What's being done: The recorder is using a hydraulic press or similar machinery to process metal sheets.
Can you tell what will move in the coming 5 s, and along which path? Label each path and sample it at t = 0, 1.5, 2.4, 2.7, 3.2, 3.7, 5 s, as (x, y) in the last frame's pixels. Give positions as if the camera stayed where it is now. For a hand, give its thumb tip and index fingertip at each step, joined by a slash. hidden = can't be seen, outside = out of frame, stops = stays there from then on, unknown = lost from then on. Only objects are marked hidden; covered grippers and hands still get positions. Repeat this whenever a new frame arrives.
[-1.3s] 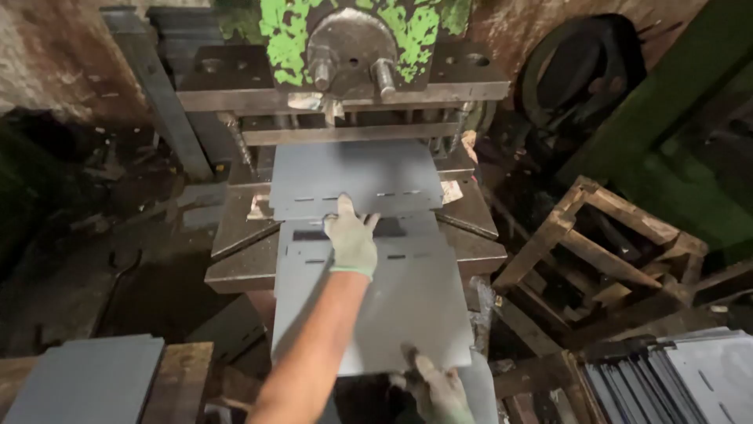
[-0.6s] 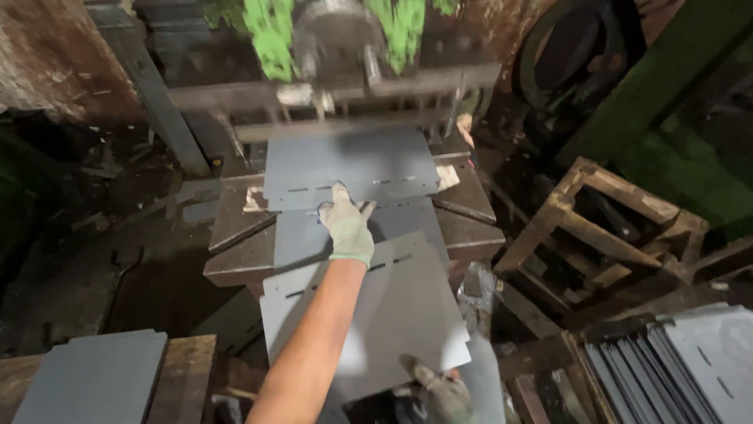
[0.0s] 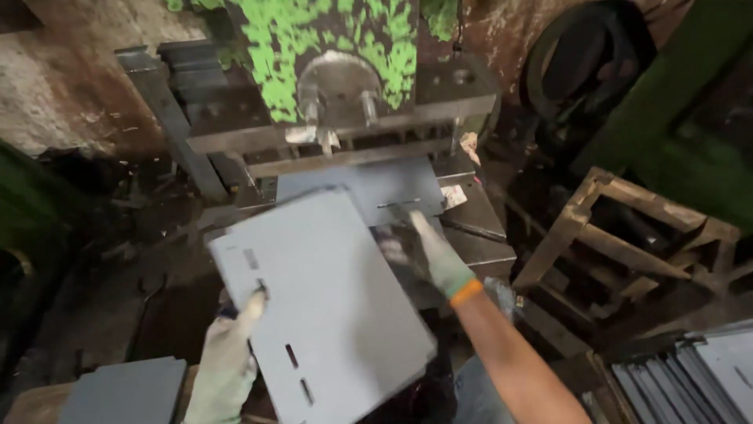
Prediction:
gray metal sheet: (374, 188) (401, 274) hidden hidden hidden hidden hidden
gray metal sheet: (324, 306) (371, 202) (391, 277) (398, 273) (400, 273) (390, 260) (390, 260)
gray metal sheet: (124, 396) (124, 396) outside outside outside outside outside
stack of blank metal sheets: (124, 398) (124, 398) (124, 398) (124, 398) outside outside outside
left hand: (257, 304)/(272, 312) (364, 221)/(359, 225) outside outside outside outside outside
right hand: (415, 213)/(391, 211) (395, 334)/(395, 326) (430, 323)/(425, 311) (433, 326)/(423, 319) (428, 313)/(405, 329) (397, 330)/(379, 348) (161, 373)/(175, 367)

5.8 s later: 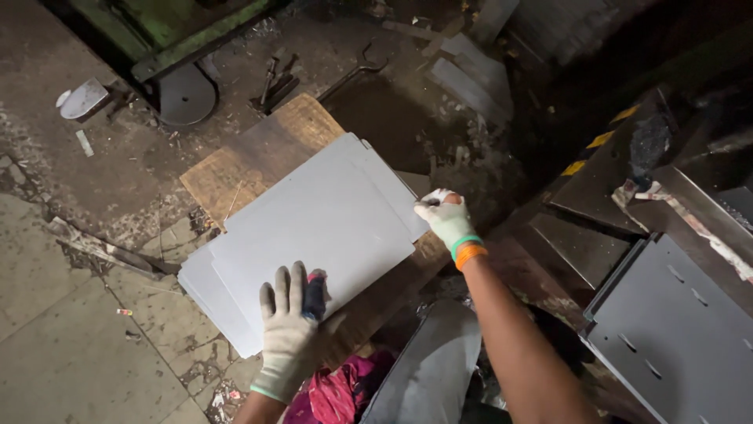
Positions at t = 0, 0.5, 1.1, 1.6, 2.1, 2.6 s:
gray metal sheet: (312, 245) (309, 245) (303, 246) (303, 245) (304, 241) (293, 257)
left hand: (343, 315)/(314, 270) (340, 312)/(314, 271) (320, 322)/(305, 280) (319, 324)/(305, 277) (309, 324)/(301, 281) (298, 346)/(295, 288)
right hand: (419, 206)/(423, 204) (417, 204)/(420, 206) (428, 214)/(427, 214) (419, 211)/(422, 209) (424, 199)/(429, 205) (426, 225)/(425, 229)

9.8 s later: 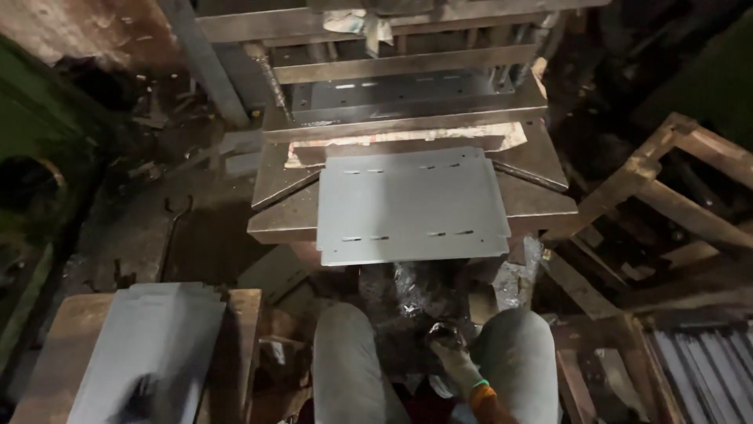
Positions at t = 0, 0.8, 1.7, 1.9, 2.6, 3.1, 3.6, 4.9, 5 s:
gray metal sheet: (198, 337) (415, 125) (414, 129) (412, 136) (415, 120) (420, 119) (416, 129) (425, 295) (426, 301)
gray metal sheet: hidden (170, 358) (170, 358) (170, 358) (129, 423) outside outside (430, 127) (427, 140)
right hand: (431, 344)/(432, 338) (432, 347)/(433, 344) (447, 318)/(436, 312) (464, 220)/(456, 206) (447, 141)/(433, 138) (447, 140)/(437, 139) (439, 147)/(436, 142) (465, 346)/(455, 327) (463, 348)/(455, 330)

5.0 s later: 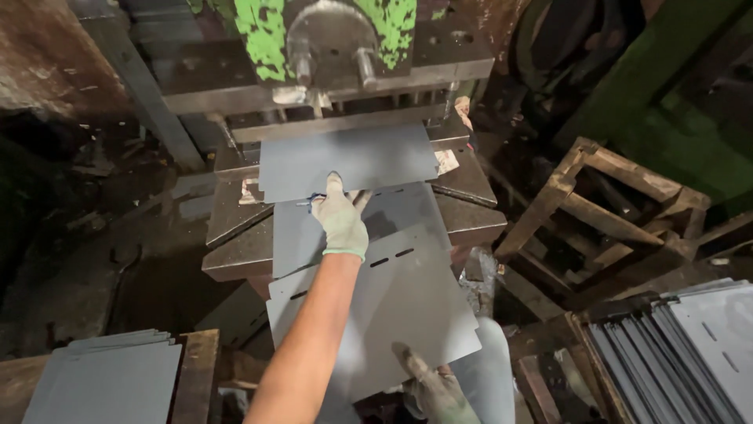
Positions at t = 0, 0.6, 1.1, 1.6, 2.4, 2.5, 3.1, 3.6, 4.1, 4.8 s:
gray metal sheet: (376, 318) (316, 291) (330, 158) (351, 158) (352, 151) (359, 151) (375, 259) (381, 239) (381, 239) hidden
gray metal sheet: (347, 163) (347, 149) (365, 259) (366, 332) (320, 292) (300, 276) (347, 152) (350, 160) (362, 160) (372, 231)
gray metal sheet: (104, 386) (104, 386) (104, 386) (104, 386) (104, 386) (104, 386) (104, 386) (104, 386) (104, 386) outside
left hand: (334, 174)/(336, 184) (275, 307)/(284, 277) (311, 182)/(313, 188) (347, 177)/(341, 185) (264, 295)/(280, 295) (242, 291)/(259, 275) (336, 175)/(333, 181) (339, 176)/(342, 184) (317, 216)/(325, 213) outside
right hand: (414, 360)/(407, 344) (411, 201)/(381, 201) (407, 301)/(396, 293) (415, 376)/(410, 355) (411, 194)/(386, 197) (399, 173)/(374, 180) (408, 301)/(397, 287) (401, 275)/(388, 274) (397, 203)/(383, 203) (394, 274)/(385, 264)

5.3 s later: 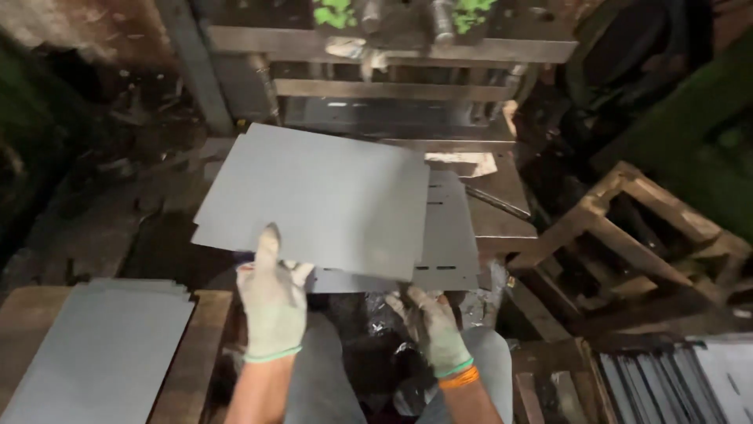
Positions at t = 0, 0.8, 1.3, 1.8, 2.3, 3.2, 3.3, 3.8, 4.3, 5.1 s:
gray metal sheet: (441, 236) (406, 222) stops
gray metal sheet: (312, 203) (405, 139) (395, 150) (374, 153) (378, 238) (399, 300) (400, 298) (394, 318) (346, 227) (407, 154)
gray metal sheet: (104, 359) (104, 359) (104, 359) (62, 403) (18, 341) (401, 156) (398, 149) (392, 164) (413, 155) (394, 307)
left hand: (270, 233)/(280, 243) (372, 160)/(372, 172) (375, 171)/(375, 171) (185, 366)/(130, 355) outside/(22, 409) (378, 169)/(380, 175) (377, 167)/(377, 178) (377, 238)/(362, 226) (303, 269)/(289, 246) (387, 171)/(385, 179)
right hand: (417, 291)/(414, 279) (420, 270)/(405, 278) (432, 256)/(412, 259) (424, 165)/(414, 171) (421, 281)/(428, 253) (439, 350)/(424, 337) (439, 355)/(427, 339) (469, 348)/(439, 341) (439, 221)/(427, 216) (437, 365)/(442, 339)

